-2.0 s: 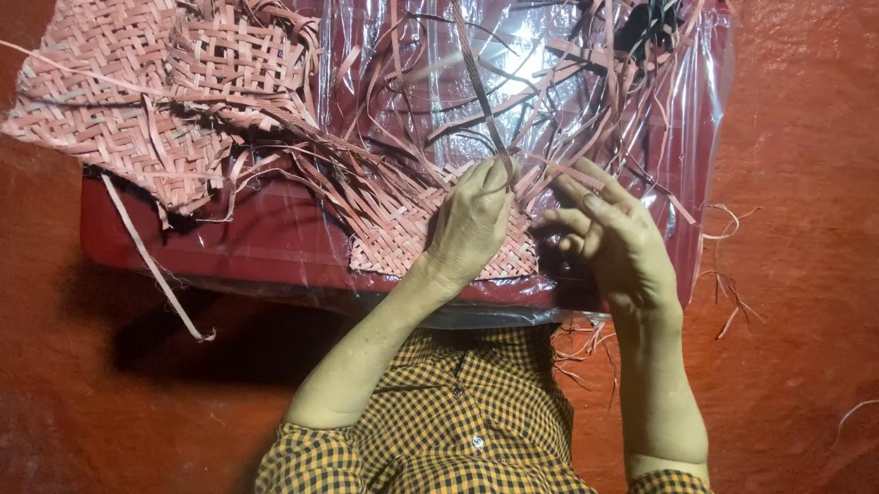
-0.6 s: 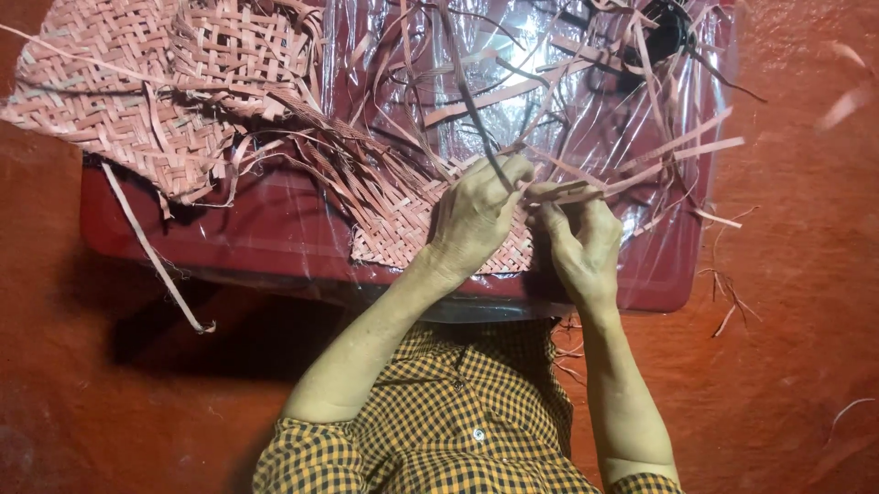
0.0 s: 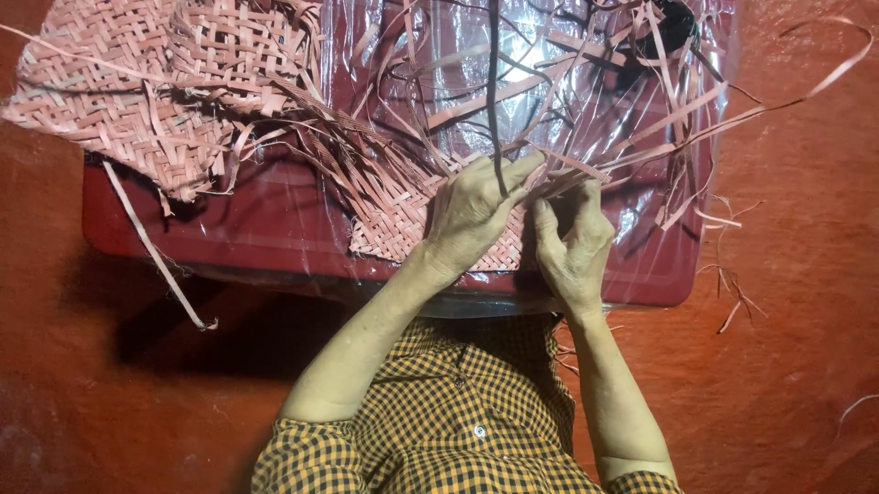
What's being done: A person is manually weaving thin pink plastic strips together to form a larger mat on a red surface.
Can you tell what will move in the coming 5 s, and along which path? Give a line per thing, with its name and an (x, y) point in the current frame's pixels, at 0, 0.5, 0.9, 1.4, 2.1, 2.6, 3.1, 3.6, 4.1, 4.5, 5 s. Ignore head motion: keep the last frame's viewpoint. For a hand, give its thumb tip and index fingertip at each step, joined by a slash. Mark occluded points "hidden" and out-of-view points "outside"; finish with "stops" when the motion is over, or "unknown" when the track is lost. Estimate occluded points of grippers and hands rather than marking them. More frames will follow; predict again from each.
partly woven pink mat with loose strip ends: (409, 222) (407, 224) (411, 223) (410, 225) (410, 223) (408, 223) (410, 221) (410, 225) (443, 230) (443, 244) (448, 243)
left hand: (521, 194)/(543, 159) (514, 184)/(526, 174) (527, 194)/(527, 185) (522, 178)/(528, 165) (515, 187)/(525, 159) (511, 184)/(525, 156) (520, 186)/(531, 152) (530, 189)/(531, 169) (390, 219)/(390, 221) (415, 265)/(412, 261) (481, 197)/(509, 177)
right hand: (541, 195)/(553, 178) (544, 208)/(555, 190) (545, 207)/(555, 190) (552, 210)/(562, 190) (559, 226)/(560, 206) (539, 238)/(529, 217) (522, 227)/(530, 190) (514, 204)/(517, 198) (520, 197)/(525, 203) (511, 208)/(517, 203) (533, 194)/(533, 195)

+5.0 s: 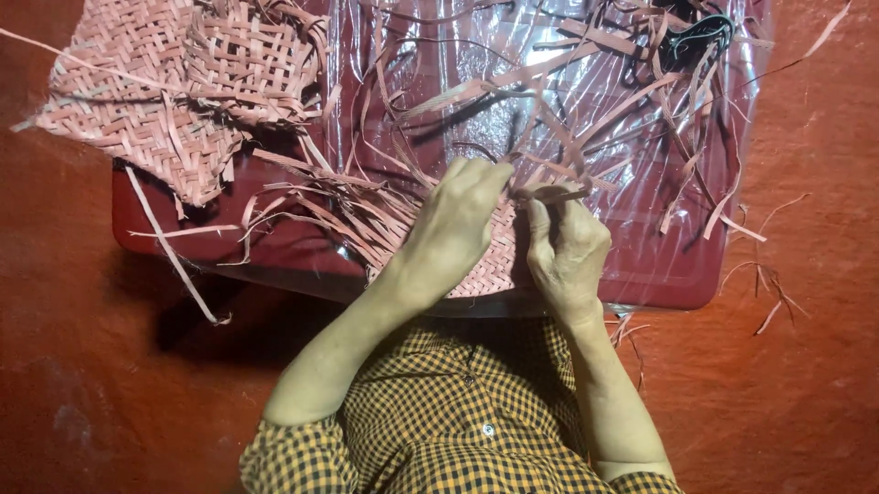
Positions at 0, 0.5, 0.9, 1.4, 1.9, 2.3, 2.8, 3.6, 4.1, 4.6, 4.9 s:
partly woven pink mat with loose strip ends: (446, 247) (459, 247) (466, 252) (468, 254) (463, 256) (463, 258) (471, 257) (415, 252) (400, 257) (429, 260) (425, 258)
left hand: (481, 200)/(509, 180) (492, 197)/(512, 195) (497, 196)/(513, 190) (488, 209)/(502, 204) (477, 210)/(496, 215) (482, 216)/(495, 224) (470, 202)/(489, 205) (494, 254)/(509, 212) (477, 264)/(477, 264) (419, 147)/(451, 115) (353, 65)/(361, 68)
right hand: (532, 198)/(534, 199) (537, 197)/(532, 198) (537, 197)/(534, 198) (520, 207)/(528, 204) (517, 208)/(518, 208) (514, 219)/(514, 223) (508, 225)/(523, 214) (532, 221)/(522, 217) (481, 213)/(459, 191) (501, 207)/(495, 214) (506, 208)/(500, 216)

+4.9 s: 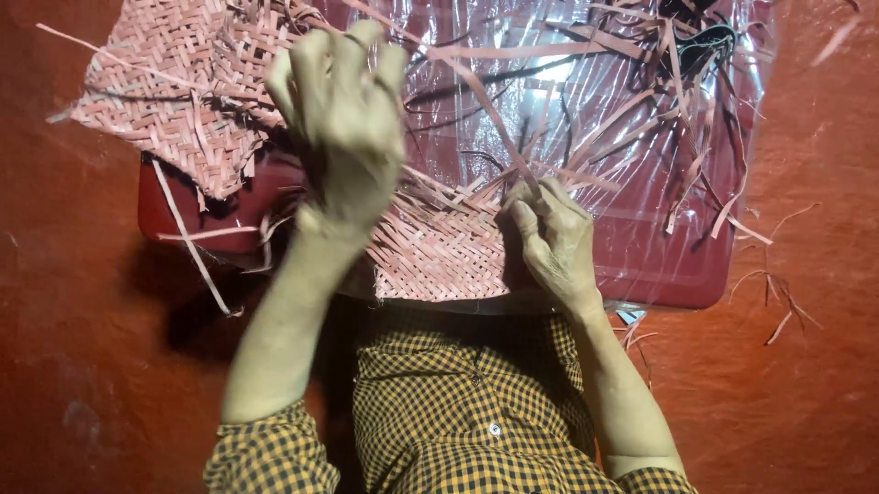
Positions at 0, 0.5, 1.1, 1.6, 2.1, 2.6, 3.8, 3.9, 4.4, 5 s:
partly woven pink mat with loose strip ends: (437, 250) (457, 260) (461, 262) (448, 256) (440, 256) (457, 269) stops
left hand: (374, 60)/(382, 63) (491, 190)/(494, 176) (477, 177)/(498, 138) (453, 66)/outside outside (485, 189)/(502, 145) (483, 207)/(502, 185) (487, 213)/(501, 195) (488, 209)/(496, 180) (495, 214)/(495, 202)
right hand: (517, 201)/(510, 210) (521, 202)/(511, 212) (522, 202)/(513, 213) (523, 205)/(514, 212) (515, 201)/(509, 213) (514, 208)/(505, 216) (525, 203)/(518, 200) (532, 202)/(523, 199) (537, 199)/(531, 199) (540, 200)/(532, 202)

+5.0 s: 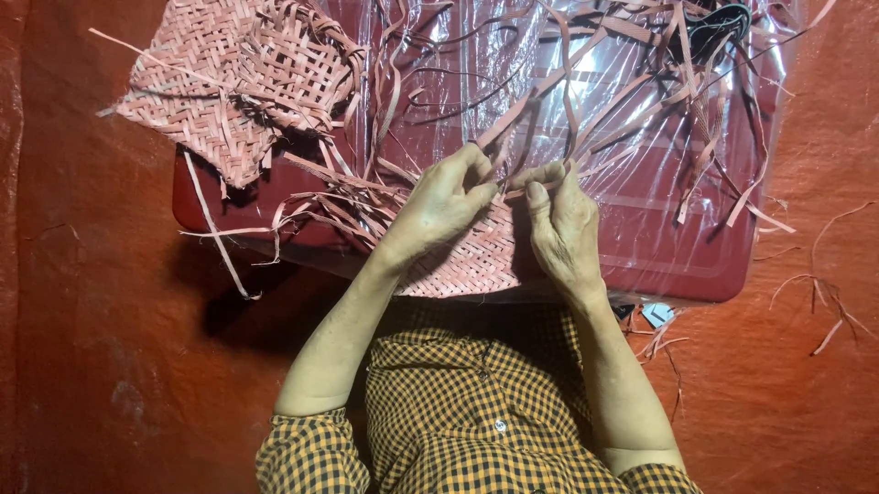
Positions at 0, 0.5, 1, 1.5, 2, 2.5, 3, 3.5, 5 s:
partly woven pink mat with loose strip ends: (460, 254) (464, 257) (462, 258) (463, 259) (463, 256) (452, 253) (435, 247) (439, 249) (446, 202)
left hand: (494, 198)/(495, 187) (486, 199)/(496, 189) (493, 207)/(498, 210) (491, 202)/(484, 215) (443, 185)/(474, 179) (465, 173)/(454, 162) (391, 130)/(403, 115) (404, 220)/(411, 215) (486, 214)/(428, 179)
right hand: (532, 180)/(526, 184) (530, 181)/(524, 185) (517, 180)/(519, 179) (502, 196)/(499, 200) (499, 211)/(498, 205) (488, 212)/(502, 206) (481, 224)/(502, 196) (488, 228)/(500, 201) (485, 203)/(496, 158)

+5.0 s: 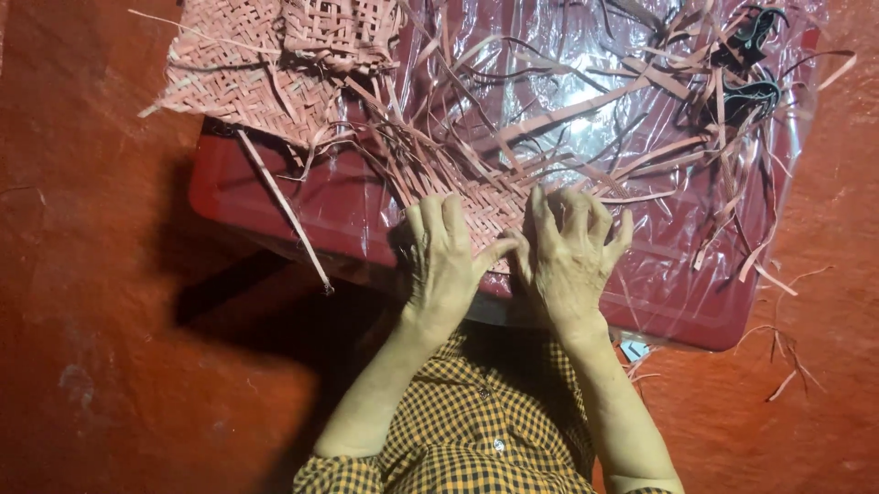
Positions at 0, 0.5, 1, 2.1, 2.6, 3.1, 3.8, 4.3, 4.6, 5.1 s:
partly woven pink mat with loose strip ends: (481, 226) (490, 217) (497, 225) (490, 224) (492, 225) (495, 249) (486, 240) (519, 189) (196, 80) (564, 113)
left hand: (520, 244)/(466, 201) (485, 216)/(461, 203) (488, 216)/(471, 217) (453, 217)/(463, 184) (455, 222)/(473, 188) (513, 157)/(533, 155) (527, 187)/(520, 183) (482, 93)/(515, 90) (478, 92)/(486, 69) (566, 69)/(529, 30)
right hand: (518, 232)/(538, 191) (511, 233)/(538, 187) (510, 235)/(539, 191) (509, 235)/(538, 192) (512, 233)/(538, 192) (513, 236)/(538, 194) (532, 234)/(561, 199) (665, 263)/(706, 224) (656, 258)/(689, 218) (672, 256)/(694, 225)

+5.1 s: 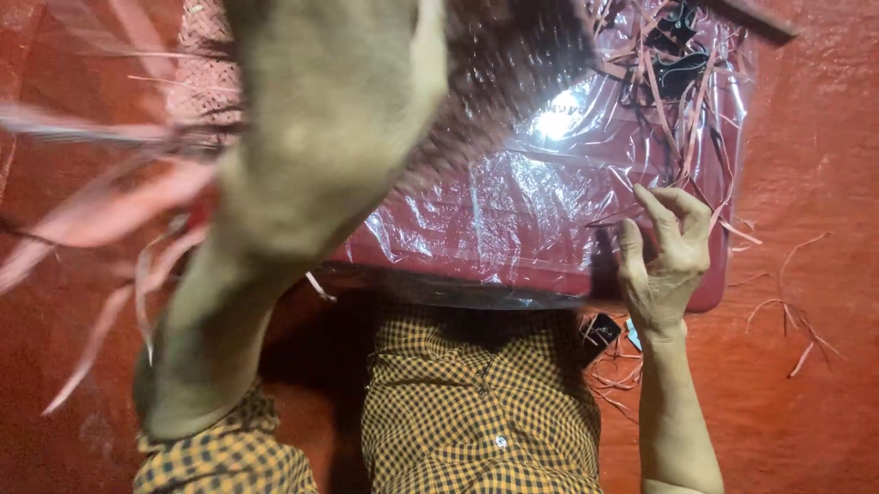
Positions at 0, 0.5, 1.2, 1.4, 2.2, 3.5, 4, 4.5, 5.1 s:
partly woven pink mat with loose strip ends: (481, 89) (515, 220) (512, 222) (514, 222) (507, 216) (528, 226) stops
loose thin pink strip: hidden (724, 225) (724, 225) (724, 225) (724, 225) (724, 225) (741, 235) (772, 102) (735, 93)
left hand: (472, 51)/(438, 24) (515, 166)/(508, 171) (508, 167)/(513, 125) (502, 166)/(541, 120) (494, 130)/(507, 118) (522, 188)/(554, 164) (548, 191)/(549, 162) (541, 190)/(546, 159) (529, 186)/(544, 159)
right hand: (623, 217)/(637, 185) (620, 206)/(630, 179) (563, 194)/(572, 171) (564, 194)/(571, 173) (565, 184)/(571, 169) (572, 190)/(572, 167) (641, 176)/(643, 167) (707, 148)/(711, 157) (663, 171)/(665, 175)

